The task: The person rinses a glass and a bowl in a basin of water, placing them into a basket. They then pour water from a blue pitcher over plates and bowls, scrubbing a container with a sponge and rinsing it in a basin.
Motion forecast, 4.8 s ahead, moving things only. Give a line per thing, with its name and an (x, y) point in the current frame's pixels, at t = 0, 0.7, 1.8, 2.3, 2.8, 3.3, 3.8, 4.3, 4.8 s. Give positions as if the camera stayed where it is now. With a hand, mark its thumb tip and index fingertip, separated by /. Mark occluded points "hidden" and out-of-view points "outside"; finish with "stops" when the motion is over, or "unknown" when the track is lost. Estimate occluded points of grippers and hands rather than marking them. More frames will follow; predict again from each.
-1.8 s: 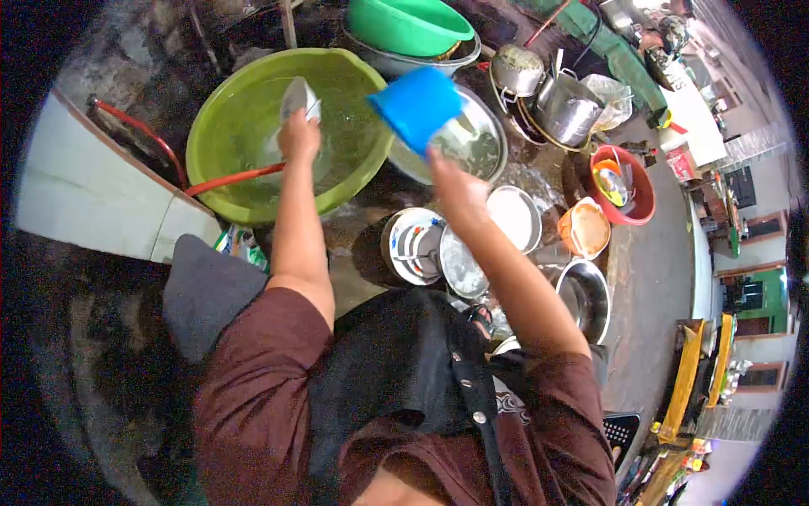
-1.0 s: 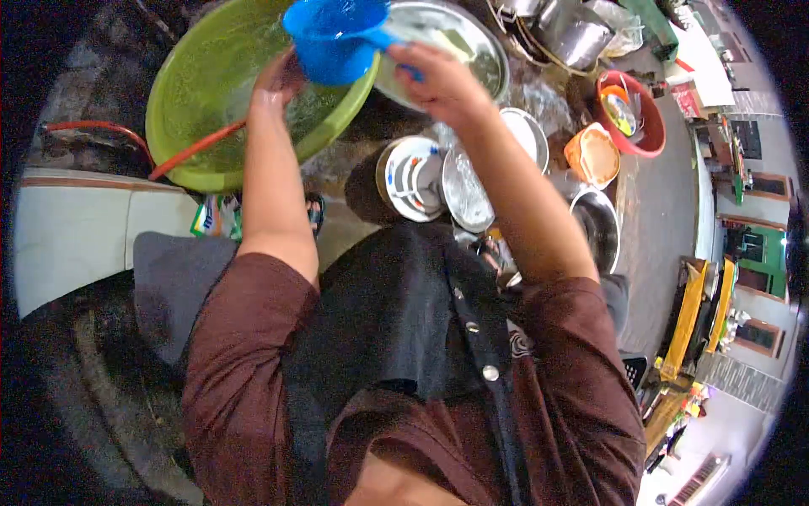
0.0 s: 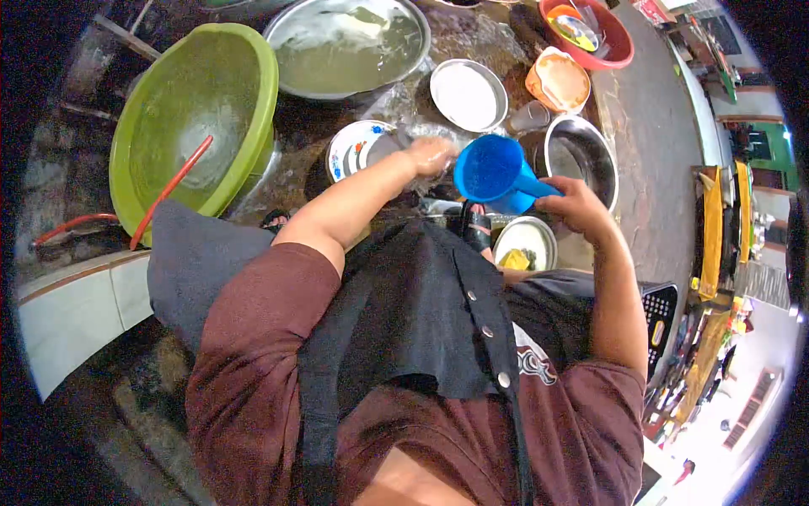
blue plastic water dipper: (497, 175) (520, 155) (464, 157) (467, 149) (453, 115) (447, 120) (404, 116) (384, 86) outside
shallow steel bowl: (411, 158) (224, 30) (167, 122) stops
metal spoon: (379, 169) (379, 169) (405, 180) (405, 178) (412, 149) (352, 147) (323, 184) (367, 169) hidden
small white bowl with red pattern: (369, 154) (369, 154) (369, 154) (369, 154) (369, 154) (369, 154) (377, 161) (381, 153) (255, 33)
left hand: (452, 163)/(450, 160) (195, 1)/(185, 12) (403, 179)/(407, 167) (390, 167)/(392, 156) (395, 122)/(399, 122) (365, 115)/(365, 121) (364, 154)/(358, 145) (375, 136)/(374, 124) (234, 43)/(231, 37)
right hand: (543, 205)/(542, 187) (570, 186)/(563, 170) (510, 188)/(509, 168) (508, 182)/(504, 158) (494, 160)/(495, 135) (490, 161)/(491, 139) (453, 164)/(443, 135) (454, 139)/(431, 115) (480, 81)/(461, 47)

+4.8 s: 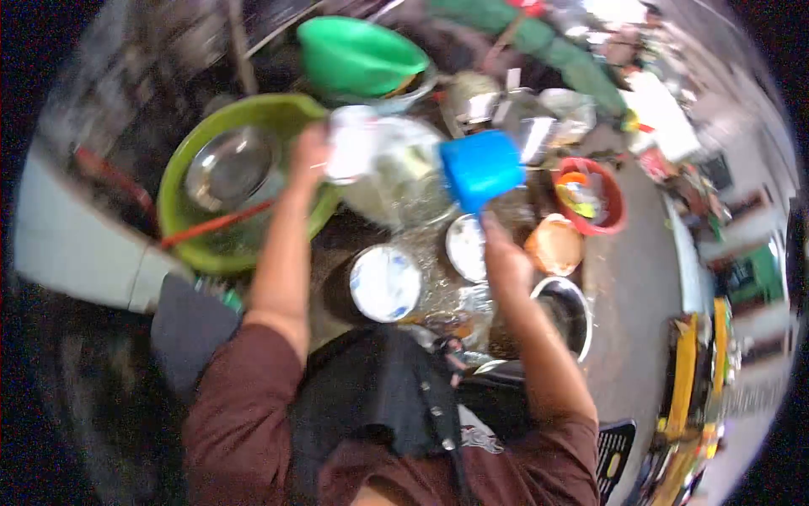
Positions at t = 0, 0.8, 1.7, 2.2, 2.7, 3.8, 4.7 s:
blue plastic water dipper: (482, 167) (287, 164) (279, 178) (401, 243) (413, 289) (447, 272) (434, 281)
small white bowl with red pattern: (350, 143) (242, 168) hidden hidden hidden hidden hidden
white dish with blue flowers: (384, 282) (384, 282) (384, 282) (384, 282) (379, 276) (255, 190) (287, 163)
left hand: (335, 144)/(332, 136) (239, 184)/(230, 188) (263, 181)/(251, 186) (370, 233)/(370, 223) (366, 263)/(367, 257) (235, 181)/(227, 175) (388, 262)/(383, 257)
right hand: (495, 248)/(490, 220) (317, 214)/(304, 192) (322, 194)/(322, 196) (451, 278)/(451, 267) (446, 313)/(451, 301) (487, 299)/(486, 289) (460, 316)/(464, 298)

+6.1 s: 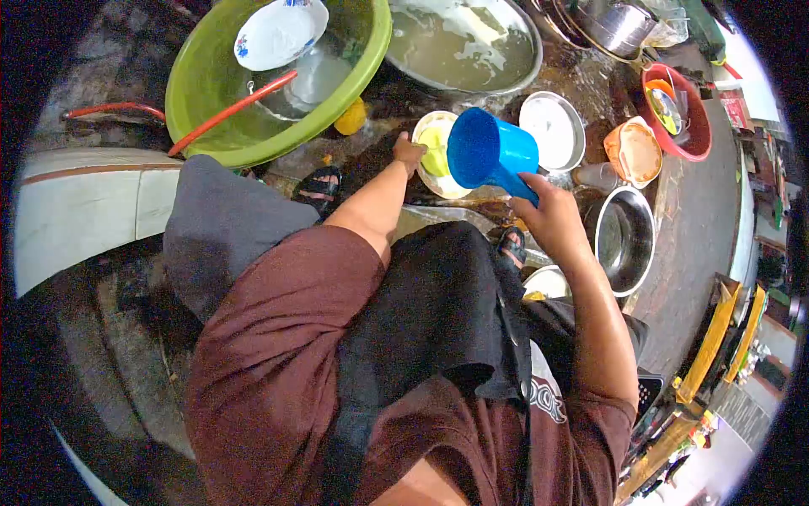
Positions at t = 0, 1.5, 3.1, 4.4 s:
blue plastic water dipper: (490, 152) (554, 88) (450, 65) (567, 221)
cream plastic plate: (440, 154) outside (309, 55) (309, 55)
small lime-green dish: (436, 151) outside (317, 63) (317, 63)
long wooden spoon: (475, 220) (475, 220) (475, 220) (475, 194)
left hand: (428, 146)/(418, 136) outside (391, 15)/(388, 17) (476, 197)/(482, 191)
right hand: (518, 202)/(526, 180) (560, 160)/(576, 131) (553, 106)/(539, 98) (591, 261)/(589, 253)

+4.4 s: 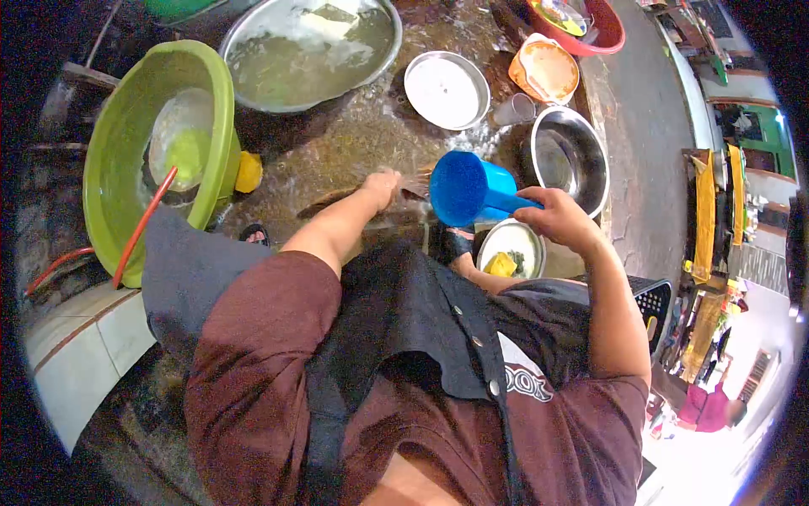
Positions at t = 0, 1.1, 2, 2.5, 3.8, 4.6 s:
blue plastic water dipper: (471, 190) (510, 76) (318, 200) stops
yellow sponge: (248, 172) (248, 172) (248, 172) hidden (538, 255) (546, 247)
long wooden spoon: (386, 194) (344, 124) (120, 184) (130, 169) hidden (238, 82)
left hand: (394, 192)/(398, 183) (346, 118)/(366, 101) (132, 189)/(133, 173) (141, 189)/(135, 169) (304, 17)/(325, 7) (434, 129)/(434, 126)
right hand: (521, 217)/(519, 206) (522, 143)/(522, 138) (354, 177)/(363, 172) (253, 178)/(256, 161) (533, 251)/(536, 247) (537, 249)/(541, 244)

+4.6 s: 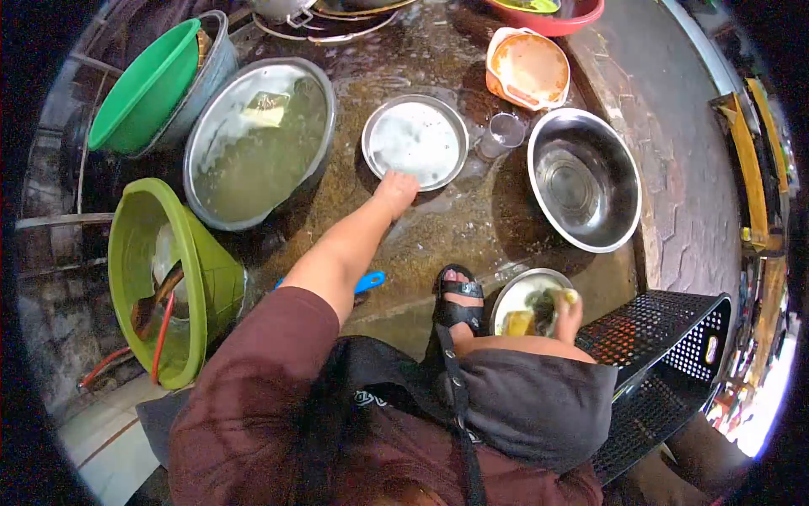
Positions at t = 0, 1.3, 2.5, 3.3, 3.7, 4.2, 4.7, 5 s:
yellow sponge: (568, 299) (452, 169) (456, 191) (458, 191) (490, 137) (425, 199) (409, 208) (400, 214)
round metal pan: (415, 143) (391, 182) (404, 208) (401, 215) (388, 215) stops
clear plastic cup: (501, 135) (501, 135) (501, 135) (501, 135) (506, 141) (415, 199) (411, 247) (424, 253)
left hand: (409, 192)/(411, 187) (327, 170)/(355, 166) (406, 256)/(412, 252) (376, 260)/(380, 259) (393, 249)/(395, 237) (416, 230)/(404, 173) (394, 256)/(426, 238) (400, 275)/(433, 240)
right hand: (561, 299)/(566, 291) (441, 190)/(451, 167) (457, 196)/(458, 189) (466, 197)/(464, 186) (488, 150)/(495, 144) (426, 214)/(429, 197) (400, 255)/(393, 245) (410, 259)/(397, 254)

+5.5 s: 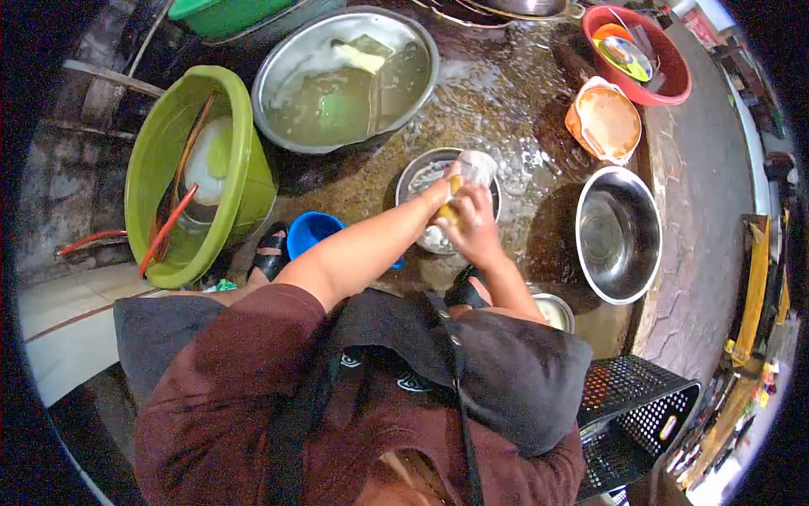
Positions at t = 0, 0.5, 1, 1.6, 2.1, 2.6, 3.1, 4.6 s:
yellow sponge: (450, 202) (507, 186) (554, 298) (548, 313) (544, 325) (546, 325) (537, 318) (529, 189)
clear plastic cup: (473, 171) (481, 207) (459, 196) (448, 207) (448, 207) (448, 207) (448, 207) hidden
translucent rectangular container: (362, 56) (362, 56) (362, 56) (362, 54) (353, 77) (334, 92) (335, 43) (527, 195)
left hand: (466, 169)/(475, 176) (478, 179)/(496, 194) (468, 206)/(451, 181) (386, 60)/(367, 57) (324, 88)/(332, 85) (297, 93)/(306, 93) (291, 43)/(303, 45) (526, 185)/(532, 188)
right hand: (463, 209)/(466, 196) (499, 198)/(505, 176) (549, 289)/(552, 284) (531, 326)/(532, 324) (504, 333)/(505, 331) (513, 334)/(513, 332) (551, 331)/(551, 330) (529, 200)/(541, 182)

